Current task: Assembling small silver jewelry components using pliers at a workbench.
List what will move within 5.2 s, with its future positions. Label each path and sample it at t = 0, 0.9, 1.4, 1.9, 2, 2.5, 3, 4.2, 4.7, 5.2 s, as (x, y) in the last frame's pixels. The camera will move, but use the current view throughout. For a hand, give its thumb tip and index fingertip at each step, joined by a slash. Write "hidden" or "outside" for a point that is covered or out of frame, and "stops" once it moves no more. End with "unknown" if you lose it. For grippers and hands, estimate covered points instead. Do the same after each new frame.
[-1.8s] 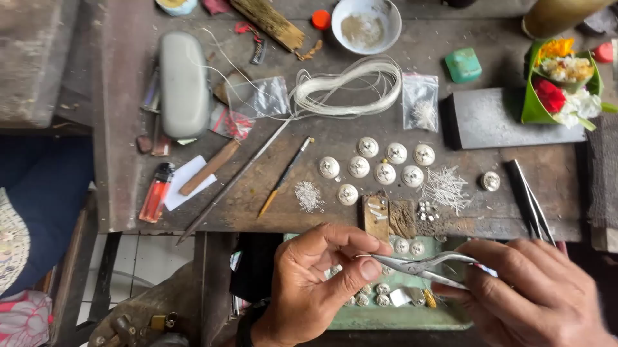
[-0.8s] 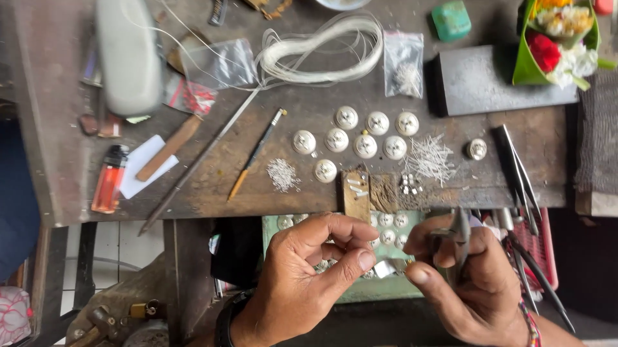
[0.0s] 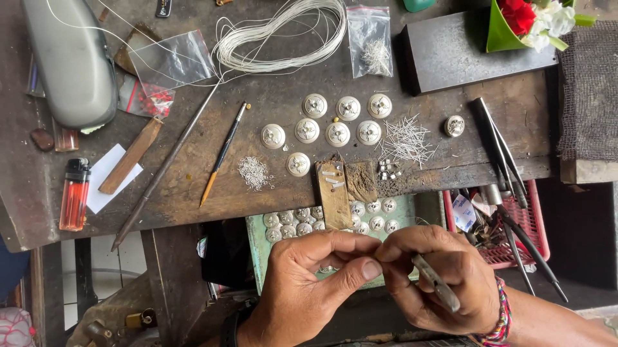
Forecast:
steel needle-nose pliers: (431, 276) (362, 263) (361, 264) (362, 259) (362, 260) (363, 259) (367, 258) (368, 264) (371, 253) (372, 247)
tiny silver wire piece: hidden (326, 230) (326, 234) (324, 237) (324, 238) (321, 242) (327, 244) (325, 243) (328, 235) (329, 234)
left hand: (376, 265)/(379, 246) (303, 238)/(314, 231) (312, 241)/(320, 232) (309, 246)/(318, 238) (310, 246)/(316, 239) (300, 251)/(313, 246) (310, 254)/(316, 244) (312, 252)/(321, 246) (319, 243)/(327, 232) (322, 247)/(327, 236)
right hand: (392, 267)/(428, 269) (383, 267)/(390, 288) (382, 267)/(390, 290) (367, 282)/(376, 287) (362, 281)/(361, 275) (372, 281)/(354, 297) (377, 278)/(394, 297) (384, 276)/(369, 313) (367, 273)/(383, 269) (361, 264)/(381, 250)

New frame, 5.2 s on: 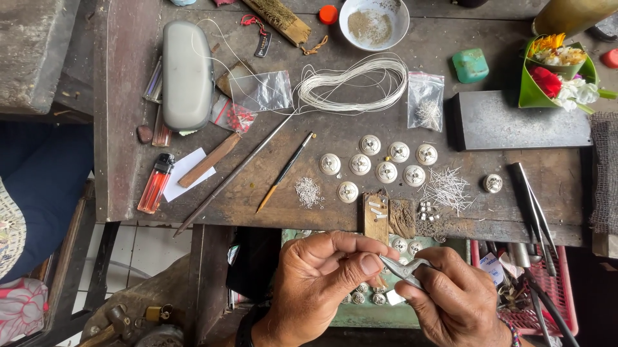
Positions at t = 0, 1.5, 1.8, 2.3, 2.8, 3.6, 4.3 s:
steel needle-nose pliers: (413, 276) (437, 289) (436, 287) (424, 286) (413, 288) stops
tiny silver wire piece: (380, 255) (391, 273) (393, 271) (389, 264) (383, 262) stops
left hand: (379, 262)/(383, 254) (385, 266)/(400, 269) (388, 273)/(399, 267) (383, 268)/(393, 261) (380, 266)/(385, 260) (375, 255)/(389, 262) (374, 256)/(388, 260)
right hand: (403, 288)/(419, 281) (449, 303)/(467, 310) (446, 301)/(461, 313) (427, 303)/(429, 311) (413, 305)/(427, 315) (409, 308)/(419, 315) (407, 309)/(419, 314)

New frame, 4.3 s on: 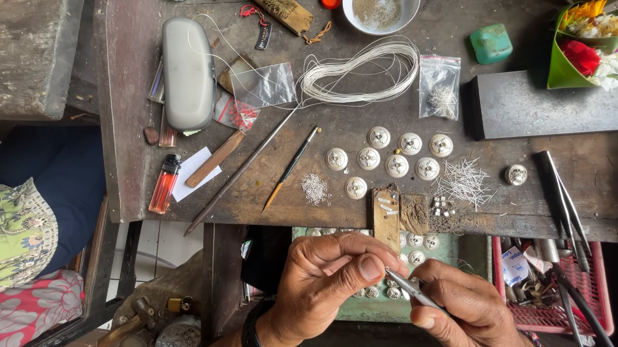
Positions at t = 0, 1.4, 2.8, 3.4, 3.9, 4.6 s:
steel needle-nose pliers: (418, 294) (407, 293) (420, 301) (407, 298) (403, 295) (400, 292)
tiny silver wire piece: (386, 268) (377, 260) (379, 268) (377, 262) (372, 259) (373, 259)
left hand: (378, 264)/(394, 267) (367, 252)/(380, 258) (368, 260)/(380, 261) (366, 259)/(371, 254) (363, 252)/(378, 264) (363, 251)/(376, 262)
right hand: (416, 316)/(431, 320) (421, 311)/(391, 328) (441, 314)/outside (414, 315)/(404, 345) (416, 313)/(402, 346) (416, 308)/(401, 344)

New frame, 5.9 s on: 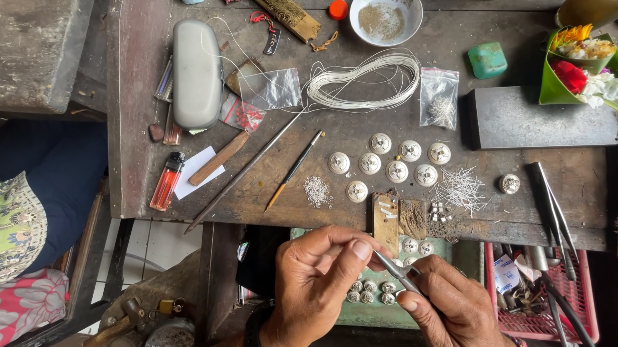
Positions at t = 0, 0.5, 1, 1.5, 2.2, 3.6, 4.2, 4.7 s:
steel needle-nose pliers: (406, 280) (408, 279) (409, 280) (413, 284) (448, 284) (573, 220) (590, 227) (583, 211)
left hand: (364, 246)/(379, 250) (366, 241)/(381, 254) (369, 247)/(383, 254) (316, 199)/(324, 202) (335, 196)/(341, 192) (378, 238)/(382, 226) stops
right hand: (406, 300)/(415, 300) (407, 298)/(419, 303) (412, 300)/(419, 300) (416, 307)/(418, 304) (464, 308)/(457, 296) (573, 244)/outside (597, 253)/outside outside

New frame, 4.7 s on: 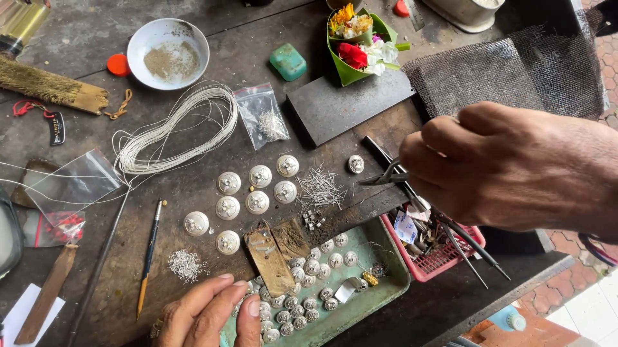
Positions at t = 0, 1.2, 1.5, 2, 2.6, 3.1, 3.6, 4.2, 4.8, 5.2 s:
steel needle-nose pliers: (398, 176) (360, 252) (345, 282) (316, 319) (293, 342) (301, 341) (299, 346) (292, 334) (297, 334) (298, 340)
tiny silver wire piece: (353, 189) hidden hidden (247, 320) (237, 343) (251, 334) (251, 338) (245, 336) (247, 341) (251, 340)
left hand: (249, 294)/(243, 283) (256, 304)/(256, 289) (292, 331)/(271, 293) (255, 331)/(251, 316) outside/(220, 338) outside outside outside outside outside
right hand: (439, 145)/(441, 151) (406, 168)/(417, 157) (361, 296)/(370, 250) (346, 328)/(373, 312) outside (314, 339)/outside (312, 343)/outside outside/(307, 344) outside outside

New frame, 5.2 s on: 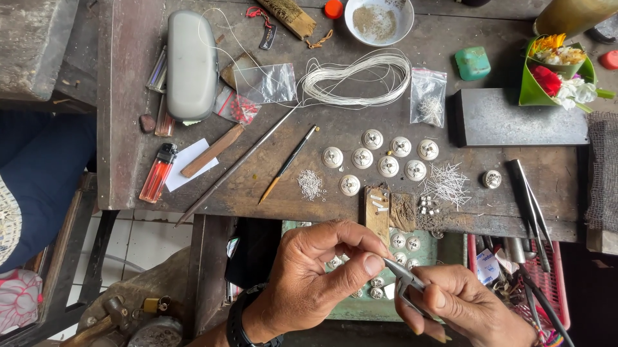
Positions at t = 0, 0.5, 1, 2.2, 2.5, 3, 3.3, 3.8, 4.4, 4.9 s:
steel needle-nose pliers: (411, 283) (417, 281) (415, 271) (417, 274) (416, 272) (416, 273) (427, 278) (440, 281) (435, 278) (420, 280)
left hand: (377, 258)/(382, 255) (383, 266)/(384, 256) (380, 262)/(381, 255) (383, 259)/(392, 250) (385, 260)/(393, 253) (379, 253)/(387, 248) (380, 248)/(390, 247) (387, 255)/(404, 262) (392, 260)/(403, 255) (387, 255)/(392, 249)
right hand: (429, 293)/(419, 330) (421, 300)/(417, 299) (408, 284)/(424, 274) (413, 292)/(421, 284) (408, 288)/(425, 276) (414, 292)/(416, 293) (431, 292)/(426, 304) (457, 297)/(480, 307) (446, 295)/(453, 305) (425, 298)/(427, 301)

